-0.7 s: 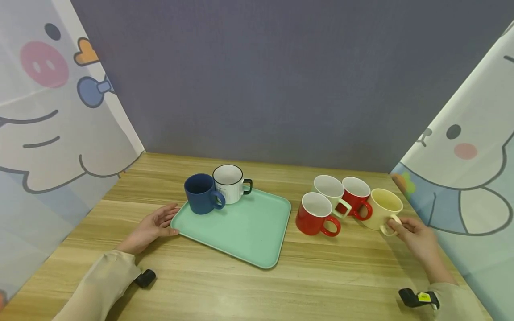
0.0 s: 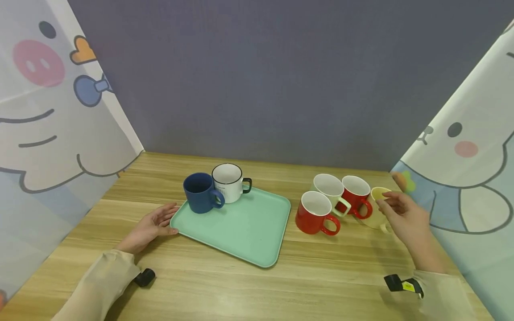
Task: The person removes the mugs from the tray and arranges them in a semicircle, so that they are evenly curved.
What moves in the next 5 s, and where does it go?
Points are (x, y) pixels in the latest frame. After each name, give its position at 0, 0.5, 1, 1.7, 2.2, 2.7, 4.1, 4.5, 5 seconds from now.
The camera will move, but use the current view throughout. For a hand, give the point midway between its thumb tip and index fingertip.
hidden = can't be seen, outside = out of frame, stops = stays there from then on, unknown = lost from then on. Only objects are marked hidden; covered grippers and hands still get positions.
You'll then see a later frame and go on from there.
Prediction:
dark blue mug: (199, 193) (199, 193) (199, 193) (199, 193) (199, 193) (199, 193) (222, 192) (248, 180) (282, 174)
right hand: (387, 200) (329, 201) (274, 208) (229, 204) (215, 200) (209, 198) (239, 195) (266, 184) (303, 180)

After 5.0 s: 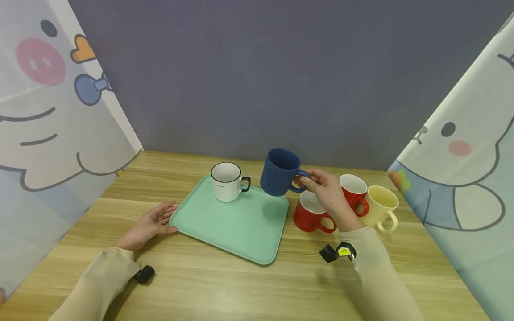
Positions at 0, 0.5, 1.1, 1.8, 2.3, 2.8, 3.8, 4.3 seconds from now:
dark blue mug: (280, 172) (310, 171) (351, 174) (401, 185) (431, 206) (422, 213) (405, 227) (407, 227)
right hand: (301, 178) (333, 179) (376, 185) (432, 201) (465, 224) unknown

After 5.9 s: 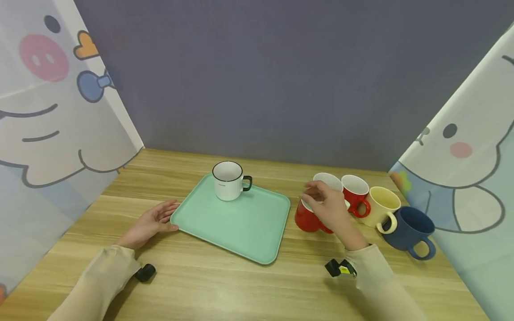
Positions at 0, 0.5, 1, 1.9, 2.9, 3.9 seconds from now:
white mug with black rim and handle: (228, 180) (228, 180) (228, 180) (228, 181) (237, 185) (312, 191)
right hand: (305, 194) (262, 188) (248, 181) (240, 184) (256, 184) (336, 194)

